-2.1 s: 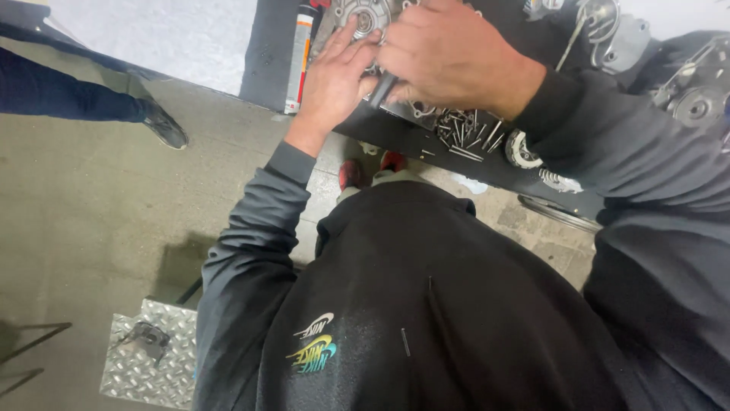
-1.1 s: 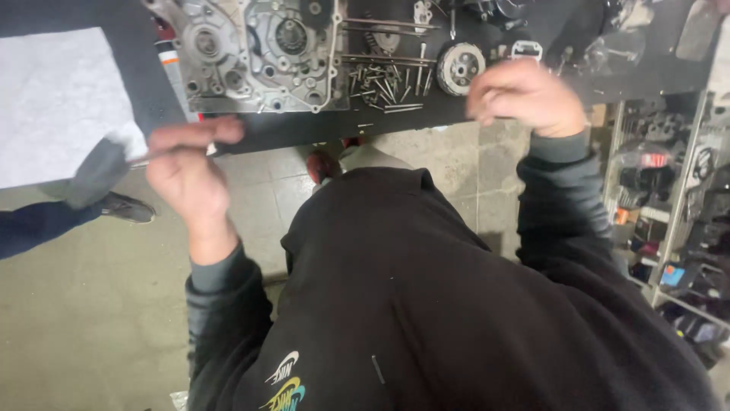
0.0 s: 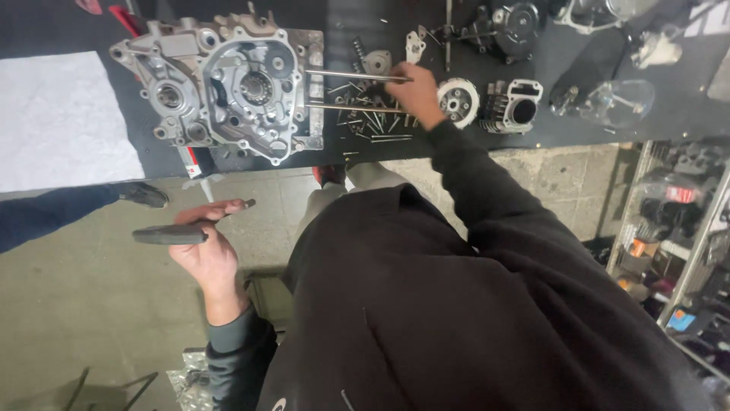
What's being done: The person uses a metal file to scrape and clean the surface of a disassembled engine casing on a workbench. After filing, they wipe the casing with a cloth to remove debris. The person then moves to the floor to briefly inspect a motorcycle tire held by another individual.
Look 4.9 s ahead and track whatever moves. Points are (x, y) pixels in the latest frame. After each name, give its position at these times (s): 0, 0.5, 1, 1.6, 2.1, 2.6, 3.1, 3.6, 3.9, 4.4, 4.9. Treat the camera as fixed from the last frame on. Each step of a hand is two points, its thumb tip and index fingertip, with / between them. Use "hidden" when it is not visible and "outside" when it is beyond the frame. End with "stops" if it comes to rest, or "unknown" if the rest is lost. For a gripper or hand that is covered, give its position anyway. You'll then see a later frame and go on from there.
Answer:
black T-handle socket wrench: (185, 231) (184, 220) (128, 249) (100, 215) (69, 3) (94, 28) (120, 57) (106, 38) (99, 42) (93, 39) (104, 13)
steel bolt: hidden (415, 32) (129, 68) hidden hidden hidden hidden hidden hidden hidden hidden
left hand: (203, 220)/(213, 212) (202, 211)/(212, 208) (144, 238)/(153, 235) (105, 210)/(113, 199) (82, 26)/outside (108, 48)/(119, 35) (105, 79)/(86, 45) (106, 67)/(68, 34) (93, 72)/(71, 58) (90, 71)/(80, 61) (100, 58)/(61, 41)
right hand: (389, 83)/(391, 74) (399, 36)/(406, 26) (135, 66)/(128, 48) (79, 54)/(65, 40) (128, 39)/(117, 20) (143, 54)/(115, 33) (142, 64)/(133, 56) (131, 68)/(112, 44) (143, 66)/(124, 47) (141, 68)/(137, 58) (133, 65)/(124, 47)

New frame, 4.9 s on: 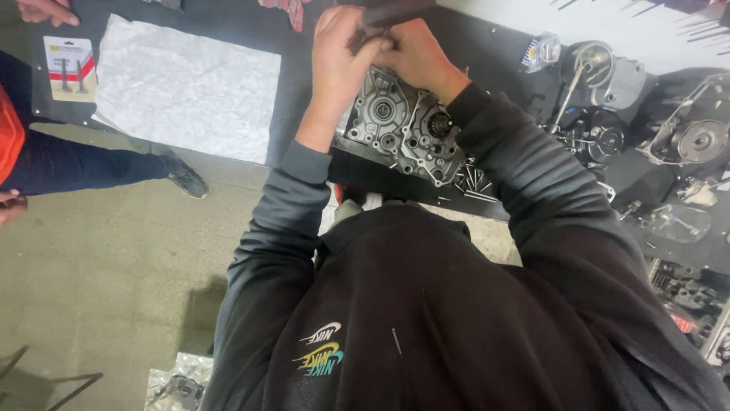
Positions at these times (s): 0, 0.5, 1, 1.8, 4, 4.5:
black T-handle socket wrench: (394, 16) (379, 27) (377, 24) (374, 21) (355, 43) (645, 204)
left hand: (383, 43)/(370, 21) (374, 42)/(376, 30) (380, 35)/(379, 30) (380, 42)/(383, 30) (368, 56)/(370, 49) (304, 161)/(312, 154)
right hand: (369, 57)/(368, 43) (376, 50)/(374, 48) outside (383, 30)/(380, 22) unknown

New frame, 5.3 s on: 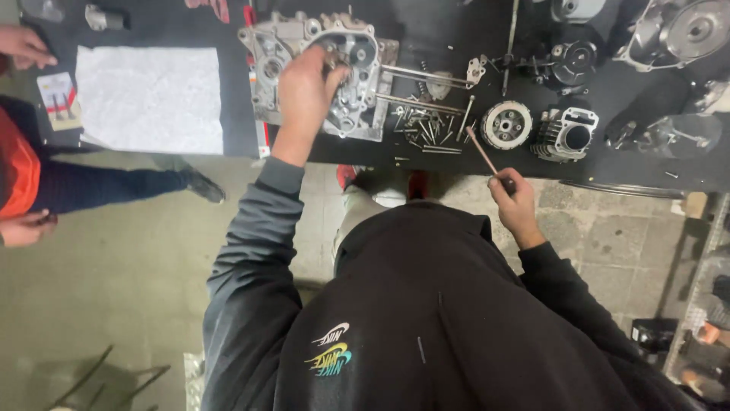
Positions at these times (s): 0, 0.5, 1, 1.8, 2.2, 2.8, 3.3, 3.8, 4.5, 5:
black T-handle socket wrench: (493, 169) (453, 132) hidden hidden hidden hidden hidden hidden hidden hidden
aluminium engine crankcase with long studs: (315, 71) (315, 71) (315, 71) (315, 71) (315, 71) (337, 80) (336, 99) (333, 105) (331, 90) (351, 109)
left hand: (349, 72)/(332, 62) (344, 78)/(340, 57) (345, 69)/(348, 59) (352, 71)/(347, 57) (359, 71)/(342, 65) (334, 73)/(315, 60) (265, 77)/(261, 58) (268, 86)/(253, 73) (244, 65)/(235, 72) (276, 92)/(270, 105)
right hand: (493, 180)/(496, 182) (446, 143)/(454, 119) (424, 125)/(423, 113) (400, 90)/(408, 76) (397, 93)/(408, 79) (404, 109)/(410, 72) (403, 121)/(412, 92) (400, 125)/(409, 97) (415, 103)/(400, 72) (429, 119)/(418, 106)

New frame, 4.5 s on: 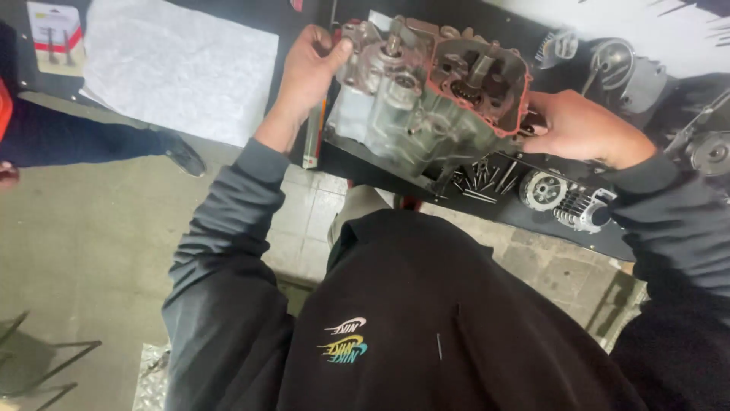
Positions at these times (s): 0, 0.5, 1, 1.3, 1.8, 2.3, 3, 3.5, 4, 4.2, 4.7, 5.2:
aluminium engine crankcase with long studs: (428, 97) (431, 120) (420, 105) (408, 93) (415, 90) (431, 88) (435, 89) (429, 90) stops
stained red rag: hidden hidden hidden outside outside (357, 54) (354, 49) (373, 68) (376, 57) (377, 59) (401, 73) (417, 89)
left hand: (346, 40)/(330, 44) (363, 78)/(343, 88) (338, 37)/(310, 39) outside outside (354, 96)/(354, 69) (358, 86)/(356, 69) (377, 103)/(375, 85) (384, 106)/(378, 84) (379, 109)/(372, 87) (409, 118)/(401, 92) (421, 125)/(422, 107)
right hand: (522, 141)/(511, 105) (507, 154)/(493, 137) (491, 141)/(480, 134) (472, 127)/(461, 111) (486, 122)/(485, 103) (490, 116)/(488, 97) (494, 113)/(494, 102) (485, 116)/(493, 111) (481, 115)/(493, 112) (481, 114)/(491, 109) stops

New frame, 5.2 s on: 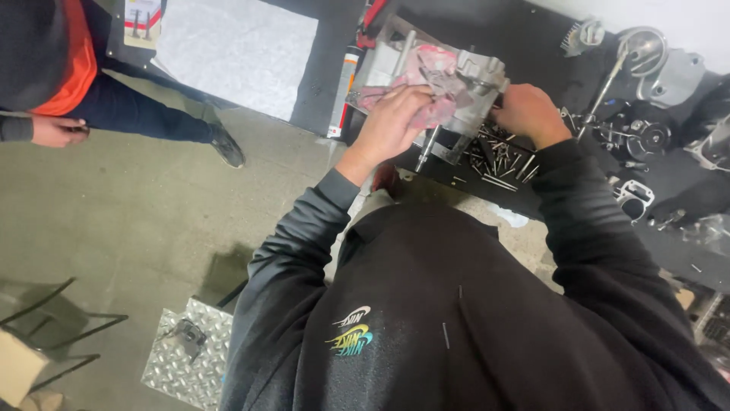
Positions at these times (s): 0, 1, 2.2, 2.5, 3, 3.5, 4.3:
aluminium engine crankcase with long studs: (436, 87) (453, 79) (469, 61) (467, 65) (462, 62) (462, 65) (460, 68)
stained red rag: (427, 85) (526, 165) (489, 100) (515, 119) (497, 111) (508, 117) (502, 124)
left hand: (423, 119)/(424, 100) (500, 167)/(509, 141) (427, 112)/(428, 46) (424, 111)/(426, 50) (423, 107)/(422, 55) (421, 106)/(421, 57) (421, 102)/(420, 60)
right hand: (492, 112)/(502, 104) (545, 176)/(546, 130) (484, 104)/(491, 82) (521, 113)/(524, 103) (504, 107)/(502, 94) (511, 102)/(512, 91) (508, 109)/(510, 96)

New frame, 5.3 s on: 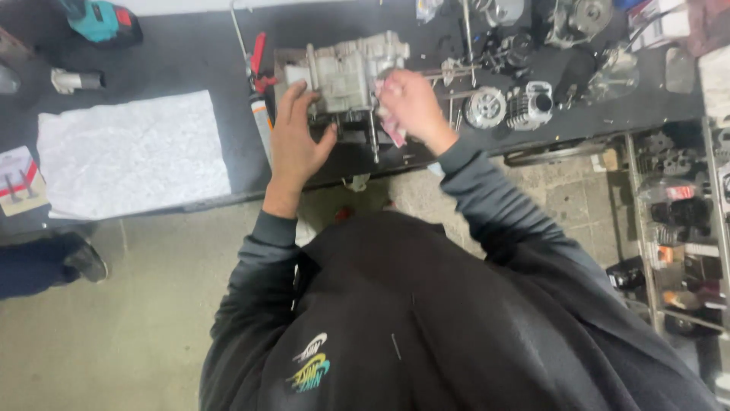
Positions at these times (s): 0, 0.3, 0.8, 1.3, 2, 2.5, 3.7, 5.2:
aluminium engine crankcase with long studs: (349, 75) (348, 78) (352, 81) (352, 71) (350, 78) (316, 89) (347, 101) (361, 55)
stained red rag: (390, 112) (387, 111) (424, 97) (408, 92) (445, 142) (436, 131) (431, 113) (407, 43)
left hand: (331, 127)/(313, 97) (331, 126)/(314, 98) (325, 124)/(313, 99) (322, 123)/(313, 99) (296, 112)/(283, 89) (259, 127)/(245, 95) (258, 77)/(304, 80) (378, 54)/outside
right hand: (387, 86)/(392, 88) (382, 94)/(390, 92) (414, 87)/(414, 80) (412, 82)/(415, 78) (458, 116)/(446, 110) (439, 113)/(438, 86) (453, 84)/(450, 85) (407, 1)/(405, 17)

